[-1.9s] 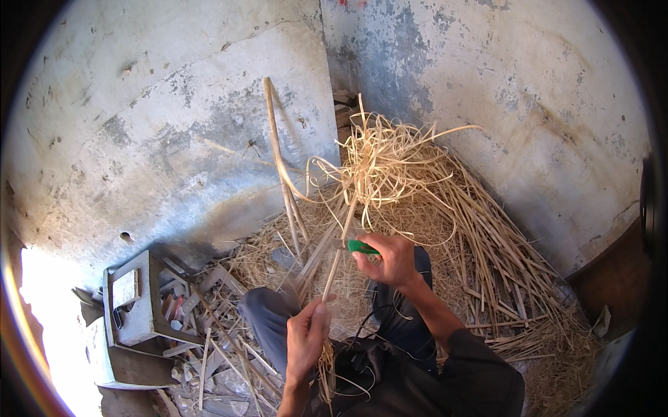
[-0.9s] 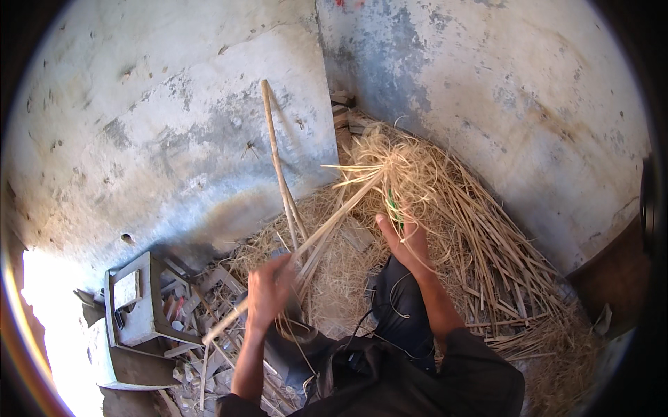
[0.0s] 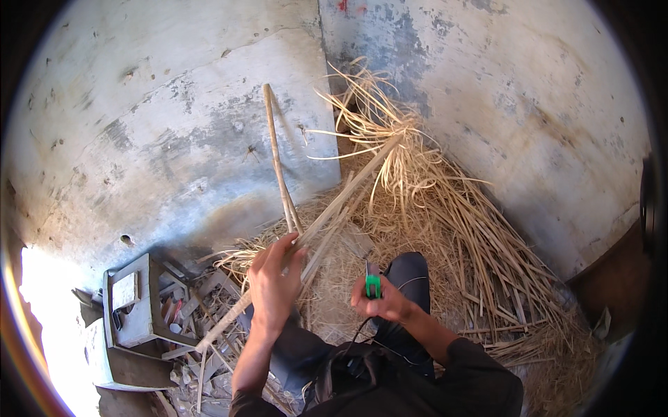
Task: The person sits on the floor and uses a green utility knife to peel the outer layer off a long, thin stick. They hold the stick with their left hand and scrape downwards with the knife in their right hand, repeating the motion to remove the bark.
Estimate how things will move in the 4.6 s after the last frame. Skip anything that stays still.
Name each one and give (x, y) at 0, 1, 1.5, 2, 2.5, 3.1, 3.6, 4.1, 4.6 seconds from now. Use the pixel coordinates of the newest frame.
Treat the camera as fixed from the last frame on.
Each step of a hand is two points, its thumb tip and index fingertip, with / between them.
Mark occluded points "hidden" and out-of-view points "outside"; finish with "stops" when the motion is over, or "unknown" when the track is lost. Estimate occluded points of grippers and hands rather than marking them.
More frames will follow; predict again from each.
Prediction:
green utility knife: (373, 284) (403, 207) (349, 271) (356, 261) (373, 242) (348, 272) (351, 262) (387, 213) (344, 296)
long thin stick with curly peeled strips: (311, 230) (356, 251) (341, 226) (340, 222) (337, 237) (340, 233) (337, 240) (331, 270) (336, 247)
left hand: (301, 252)/(294, 236) (330, 309)/(320, 291) (327, 289)/(331, 289) (330, 292)/(319, 282) (327, 301)/(315, 296) (327, 300)/(316, 294) (324, 306)/(312, 308) (318, 333)/(307, 327) (326, 318)/(321, 304)
right hand: (361, 296)/(350, 290) (383, 215)/(371, 210) (344, 279)/(345, 261) (351, 270)/(351, 251) (367, 248)/(368, 233) (342, 280)/(345, 261) (347, 268)/(349, 251) (382, 218)/(375, 213) (341, 302)/(338, 286)

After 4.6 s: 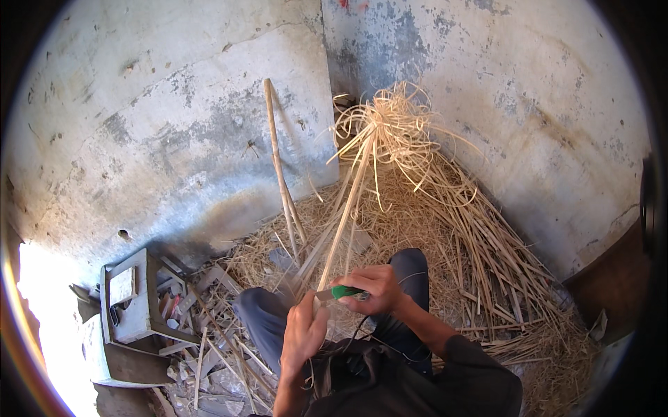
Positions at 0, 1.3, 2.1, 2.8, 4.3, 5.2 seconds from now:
green utility knife: (344, 292) (358, 251) (359, 260) (347, 280) hidden (350, 277)
long thin stick with curly peeled strips: (337, 242) (338, 246) (331, 250) (343, 236) (339, 281) (343, 233)
left hand: (326, 313)/(321, 299) (323, 329)/(322, 317) (323, 314)/(313, 308) (332, 308)/(322, 294) (328, 334)/(321, 331) (338, 297)/(319, 291)
right hand: (341, 298)/(339, 282) (352, 258)/(354, 243) (355, 265)/(353, 253) (344, 287)/(344, 272) (387, 204)/(392, 192) (343, 284)/(344, 269)

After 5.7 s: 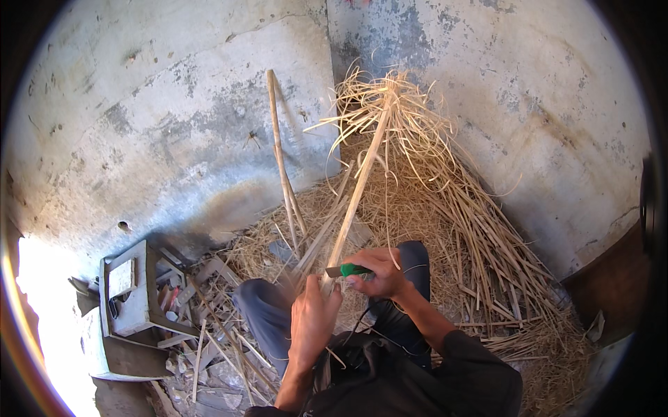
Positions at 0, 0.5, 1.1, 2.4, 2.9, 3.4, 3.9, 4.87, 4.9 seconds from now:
green utility knife: (352, 270) (352, 265) (361, 242) (349, 253) (350, 265) (349, 266) (362, 238) (380, 182) (381, 187)
long thin stick with curly peeled strips: (345, 226) (346, 223) (338, 246) (334, 230) (342, 218) (341, 212) (339, 228) (340, 252) (340, 248)
left hand: (339, 290)/(324, 283) (336, 292)/(322, 291) (330, 309)/(318, 310) (313, 291)/(330, 295) (316, 287)/(332, 307) (318, 296)/(322, 300) (315, 299)/(329, 319) (303, 314)/(325, 326) (301, 312)/(325, 323)
right hand: (343, 278)/(347, 262) (346, 273)/(349, 257) (357, 246)/(359, 234) (344, 262)/(345, 248) (345, 272)/(344, 255) (346, 274)/(346, 255) (359, 246)/(357, 228) (377, 188)/(375, 179) (376, 190)/(372, 183)

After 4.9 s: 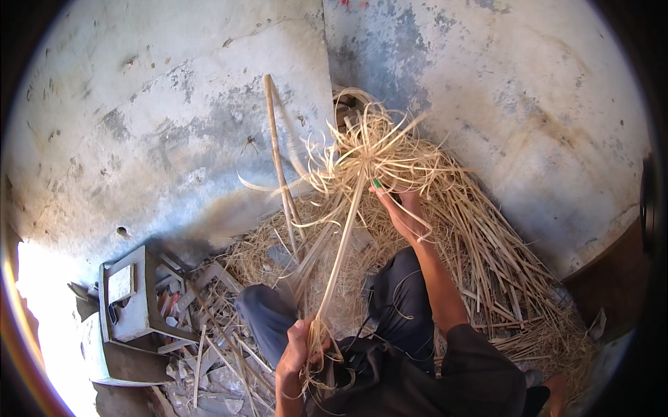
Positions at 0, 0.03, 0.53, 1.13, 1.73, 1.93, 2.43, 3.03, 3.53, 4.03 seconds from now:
green utility knife: (380, 187) (381, 191) (365, 247) (358, 238) (348, 268) (348, 267) (349, 262) (356, 261) (345, 268) (346, 266)
long thin stick with curly peeled strips: (340, 257) (340, 253) (354, 235) (348, 234) (335, 220) (335, 218) (332, 219) (333, 221) (341, 222) (341, 222)
left hand: (304, 319)/(326, 332) (301, 318)/(326, 329) (334, 303)/(344, 302) (334, 287)/(327, 278) (335, 287)/(324, 273) (332, 287)/(319, 273) (330, 291)/(315, 277) (329, 293)/(313, 281) stops
right hand: (377, 193)/(375, 183) (376, 195)/(372, 188) (343, 256)/(339, 249) (354, 244)/(350, 238) (345, 276)/(345, 260) (345, 274)/(346, 258) (344, 268)/(347, 253) (350, 266)/(349, 250) (341, 275)/(342, 257) (341, 272)/(342, 255)

